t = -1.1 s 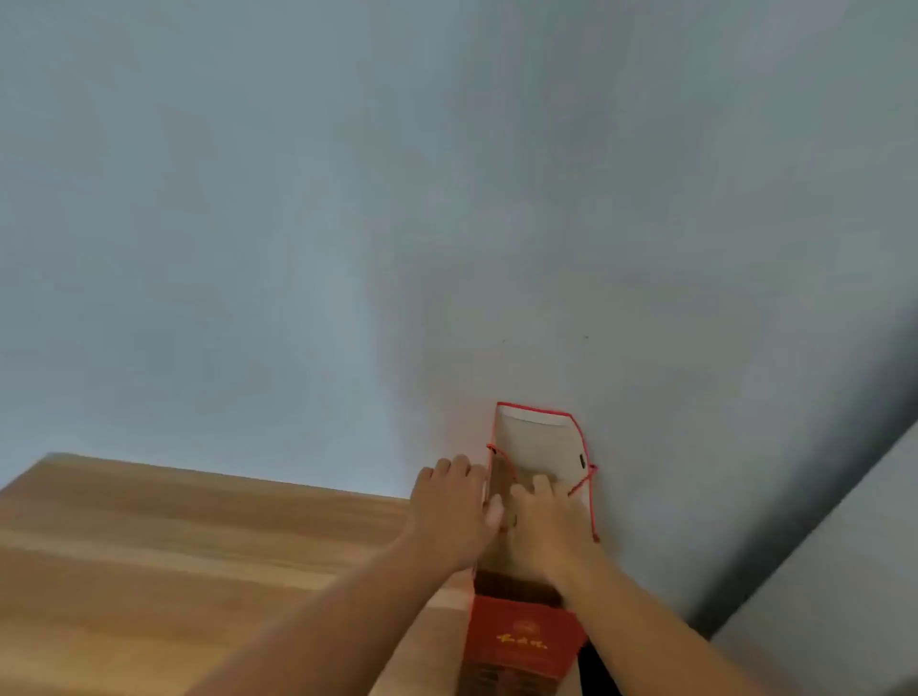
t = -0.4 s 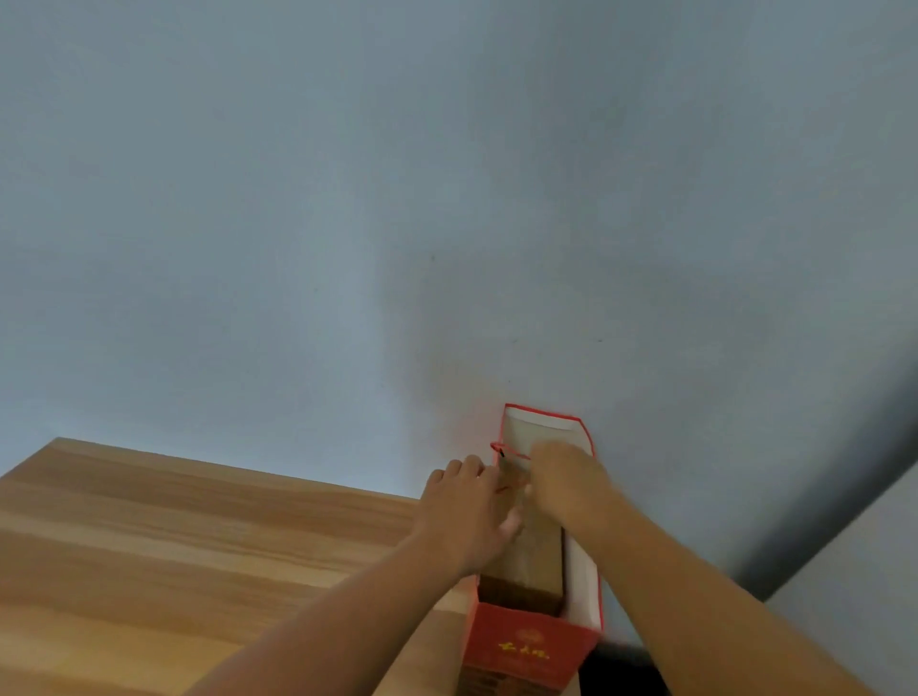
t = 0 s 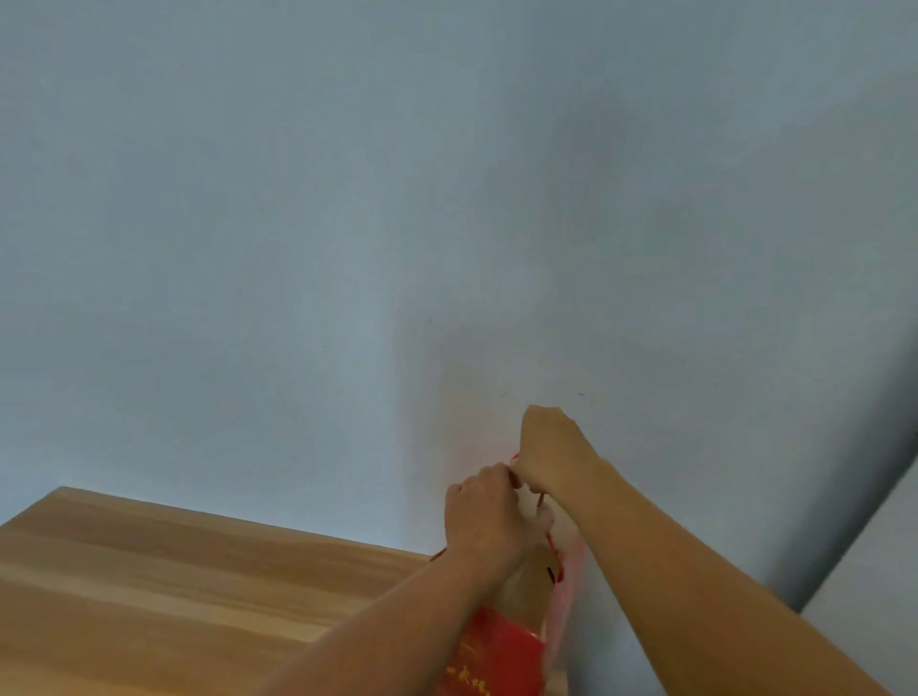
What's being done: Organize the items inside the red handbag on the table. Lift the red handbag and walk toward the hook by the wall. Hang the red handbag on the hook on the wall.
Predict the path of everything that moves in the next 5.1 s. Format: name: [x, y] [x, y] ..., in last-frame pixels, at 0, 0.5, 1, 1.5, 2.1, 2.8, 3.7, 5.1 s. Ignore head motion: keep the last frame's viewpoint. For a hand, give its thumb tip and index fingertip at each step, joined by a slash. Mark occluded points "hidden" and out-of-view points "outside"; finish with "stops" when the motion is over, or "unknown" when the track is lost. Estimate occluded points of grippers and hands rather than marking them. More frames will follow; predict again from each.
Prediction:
red paper gift bag with rope handles: [505, 631] [392, 626] outside hidden hidden hidden outside outside
left hand: [555, 495]/[525, 495] [376, 453]/[383, 447] outside unknown
right hand: [529, 478]/[529, 458] [436, 450]/[445, 465] [95, 547]/[108, 554] unknown

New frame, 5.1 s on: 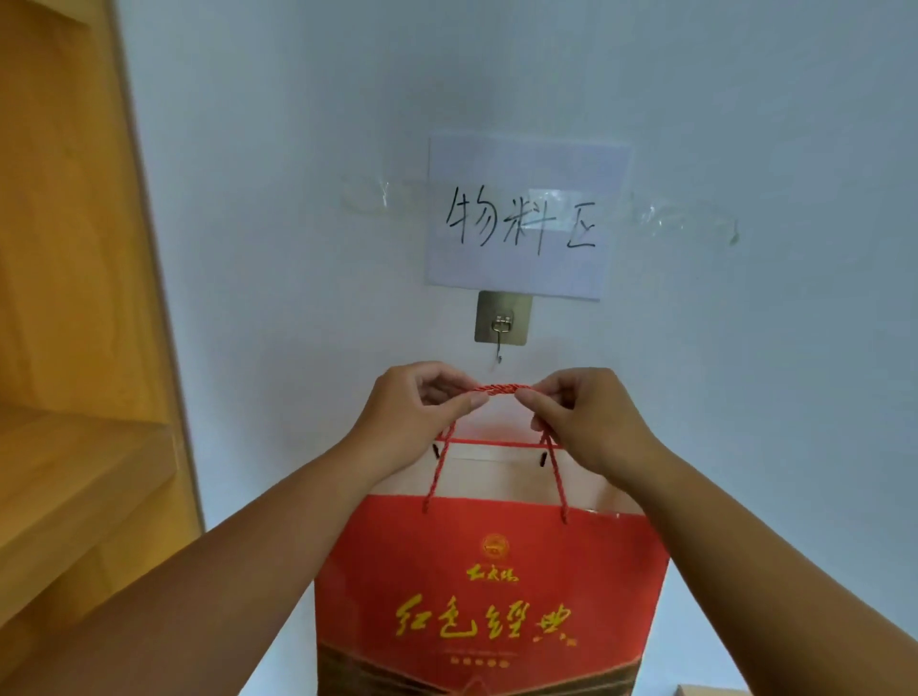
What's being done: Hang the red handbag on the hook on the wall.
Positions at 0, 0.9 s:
red paper gift bag with rope handles: [488, 596] [488, 556]
right hand: [520, 386]/[526, 407] [505, 374]/[509, 399]

